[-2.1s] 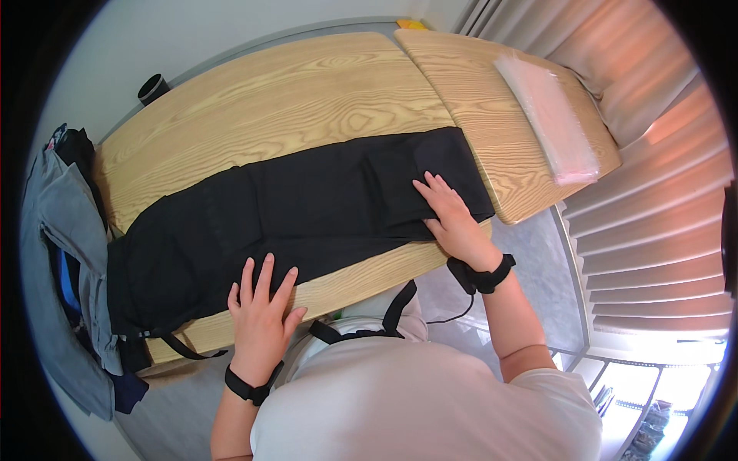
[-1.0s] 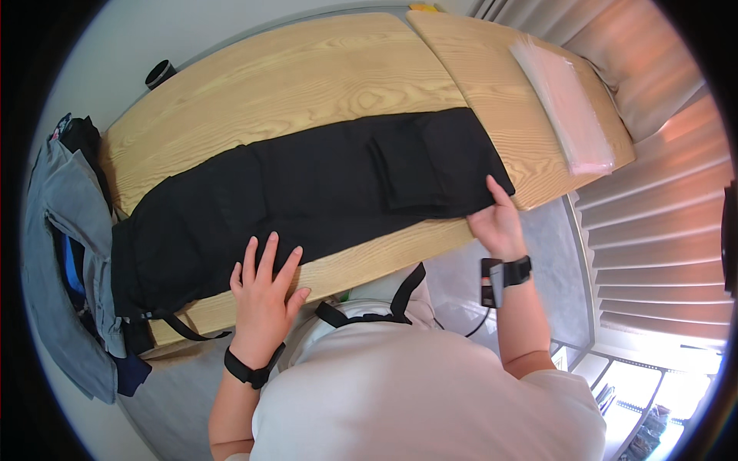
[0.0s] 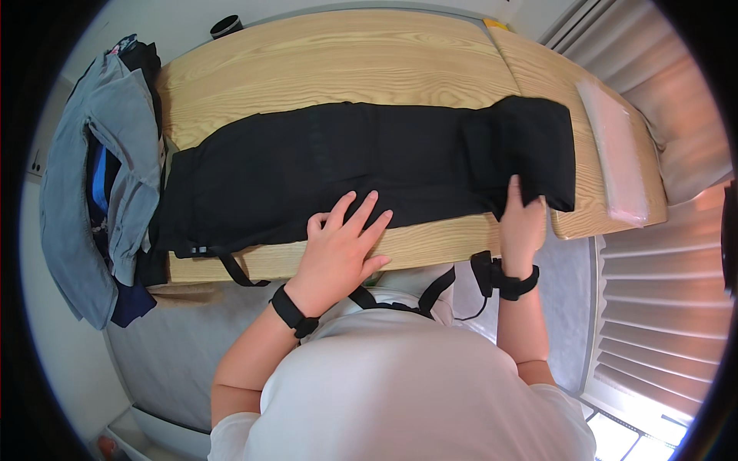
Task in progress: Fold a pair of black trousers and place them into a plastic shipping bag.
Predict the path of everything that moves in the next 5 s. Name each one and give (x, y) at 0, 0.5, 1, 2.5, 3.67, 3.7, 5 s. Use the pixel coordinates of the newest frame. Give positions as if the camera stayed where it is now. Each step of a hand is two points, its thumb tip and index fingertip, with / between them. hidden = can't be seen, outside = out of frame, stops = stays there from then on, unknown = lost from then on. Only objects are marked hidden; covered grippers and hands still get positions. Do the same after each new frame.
black trousers: (363, 161) (317, 170) (305, 164) (351, 162) (304, 174) (304, 174) (420, 157)
right hand: (507, 187)/(518, 172) (418, 218)/(399, 175) (384, 244)/(370, 190) (520, 195)/(517, 182) (388, 237)/(377, 198) (388, 237)/(378, 198) (380, 247)/(377, 225)

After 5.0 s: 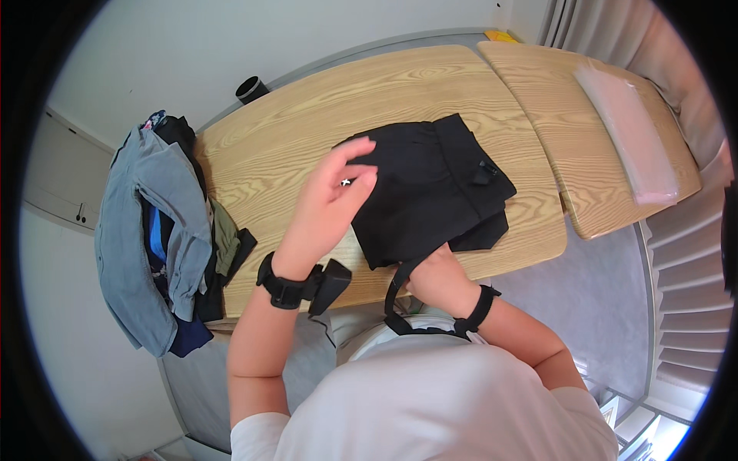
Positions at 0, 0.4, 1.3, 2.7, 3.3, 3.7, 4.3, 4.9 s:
black trousers: (421, 190) (413, 189) (394, 192) (342, 216) (383, 215) (369, 210) (374, 203) (415, 194)
left hand: (374, 181)/(374, 146) (390, 273)/(399, 220) (395, 267)/(381, 201) (226, 262)/(221, 252) (224, 263)/(220, 253) (222, 263)/(225, 253) (279, 222)/(263, 193) (365, 271)/(372, 218)
right hand: (406, 276)/(400, 256) (490, 181)/(505, 164) (442, 189)/(437, 170) (529, 156)/(502, 128) (433, 283)/(412, 253) (405, 237)/(410, 225) (404, 251)/(385, 235) (400, 258)/(394, 249)

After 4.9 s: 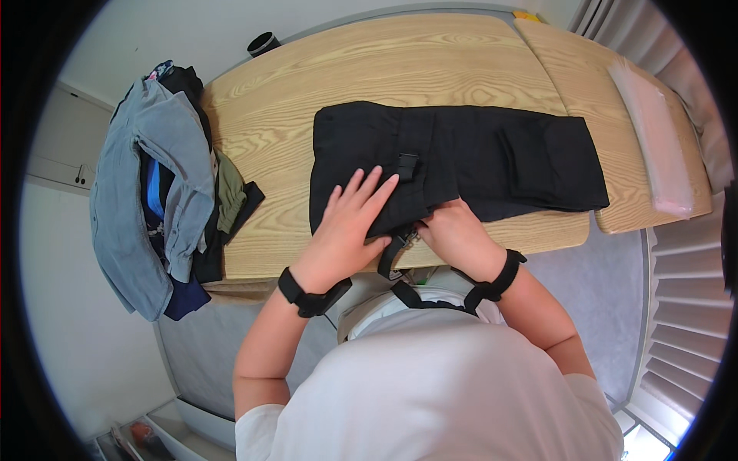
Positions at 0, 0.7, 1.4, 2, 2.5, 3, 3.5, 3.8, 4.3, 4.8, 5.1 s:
black trousers: (444, 159) (454, 165) (455, 164) (456, 165) (460, 164) (465, 164) (460, 166) (458, 167) (460, 160) (443, 168) (395, 168)
left hand: (382, 236)/(397, 178) (411, 231)/(424, 182) unknown
right hand: (420, 225)/(414, 215) (484, 211)/(485, 201) (504, 175)/(509, 165) (495, 181)/(487, 151) (500, 185)/(491, 163) (505, 180)/(500, 169) (555, 171)/(554, 137) (559, 169)/(564, 136) (465, 213)/(462, 172) (453, 214)/(444, 179) (401, 231)/(387, 194)

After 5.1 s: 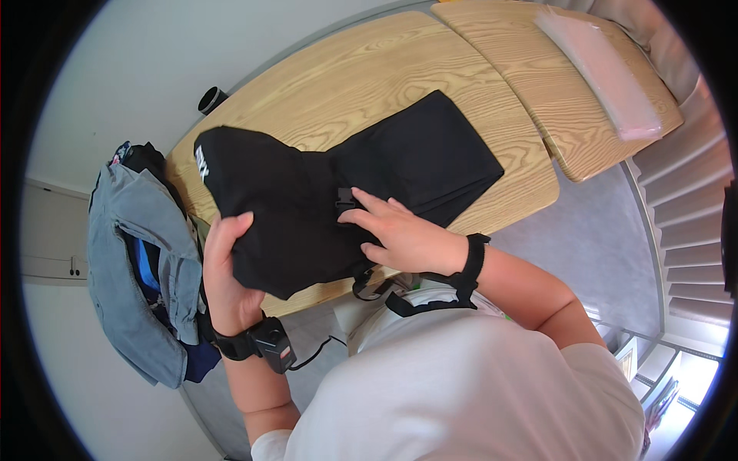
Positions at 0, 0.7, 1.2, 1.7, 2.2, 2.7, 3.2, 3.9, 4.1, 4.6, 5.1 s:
black trousers: (346, 190) (420, 160) (411, 165) (407, 173) (413, 160) (445, 131) stops
clear plastic bag: hidden hidden hidden hidden hidden (604, 69) (602, 69) (493, 58) (410, 97) (355, 123) (304, 162)
left hand: (243, 212)/(259, 195) (408, 209)/(405, 162) (410, 217)/(403, 171) (411, 229)/(408, 180) (395, 262)/(398, 205) (412, 215)/(431, 175) (414, 212)/(432, 172) (382, 166)/(379, 122) (325, 170)/(331, 145) (307, 188)/(292, 159) (244, 198)/(234, 179)
right hand: (371, 246)/(348, 216) (406, 190)/(397, 184) (429, 237)/(419, 240) (445, 129)/(441, 141) (457, 146)/(444, 141) (592, 94)/(596, 90) (607, 100)/(608, 103) (437, 75)/(439, 82) (346, 164)/(348, 164) (328, 230)/(322, 219) (529, 168)/(521, 163)

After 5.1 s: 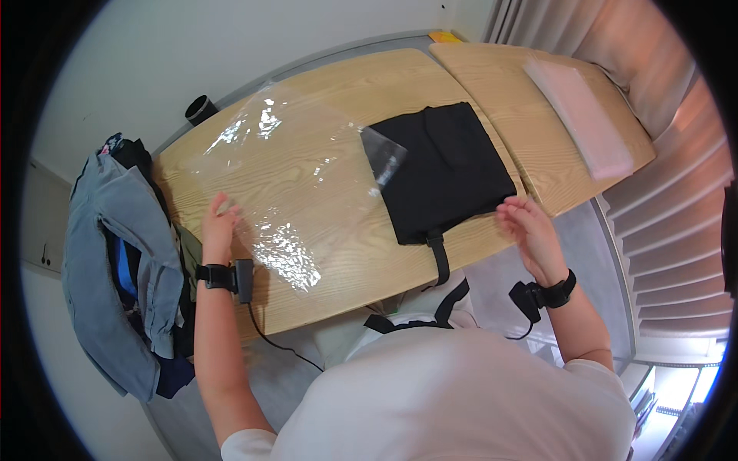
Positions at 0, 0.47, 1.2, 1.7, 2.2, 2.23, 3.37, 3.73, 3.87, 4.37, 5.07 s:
black trousers: (438, 171) (438, 171) (492, 183) (429, 229) (394, 261) (391, 262) (359, 214) (342, 216) (343, 216) (332, 223) (316, 220)
clear plastic bag: (294, 184) (286, 197) (292, 190) (279, 193) (282, 183) (281, 184) (255, 188) (257, 187) (260, 187) (263, 193) (258, 199)
left hand: (232, 213)/(224, 193) (219, 222)/(211, 196) (227, 214)/(217, 193) (325, 275)/(313, 242) (292, 265)/(290, 224) (291, 264)/(289, 222) (282, 275)/(292, 224) (272, 272)/(259, 240) (265, 273)/(247, 261) (286, 278)/(282, 289) (350, 272)/(338, 242)
right hand: (510, 206)/(504, 201) (483, 188)/(473, 201) (545, 216)/(527, 189) (510, 237)/(474, 215) (460, 241)/(422, 234) (457, 239)/(420, 234) (390, 196)/(377, 199) (383, 201)/(368, 206) (385, 202)/(369, 208) (378, 210)/(363, 209) (351, 216)/(334, 217)

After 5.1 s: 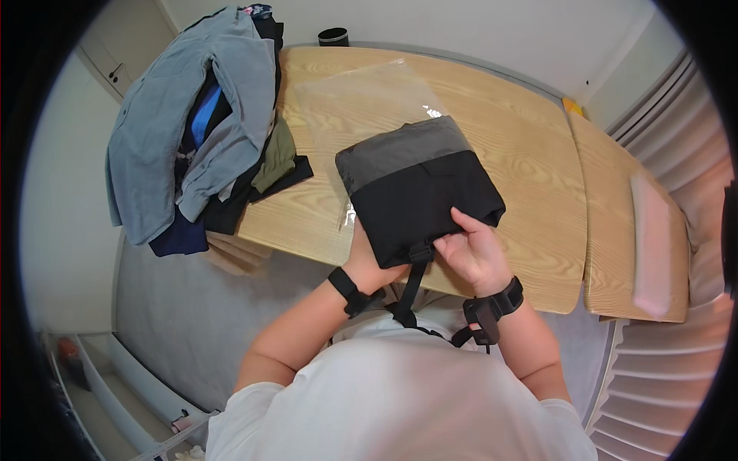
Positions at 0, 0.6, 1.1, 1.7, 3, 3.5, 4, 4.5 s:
black trousers: (419, 188) (376, 116) (368, 107) stops
left hand: (424, 249)/(430, 217) (400, 253)/(398, 223) unknown
right hand: (455, 203)/(437, 196) (394, 128)/(385, 128) (381, 127)/(376, 139) (399, 150)/(395, 136) (371, 111)/(373, 92) (369, 110)/(365, 96) (345, 131)/(353, 132) (337, 149)/(328, 128)

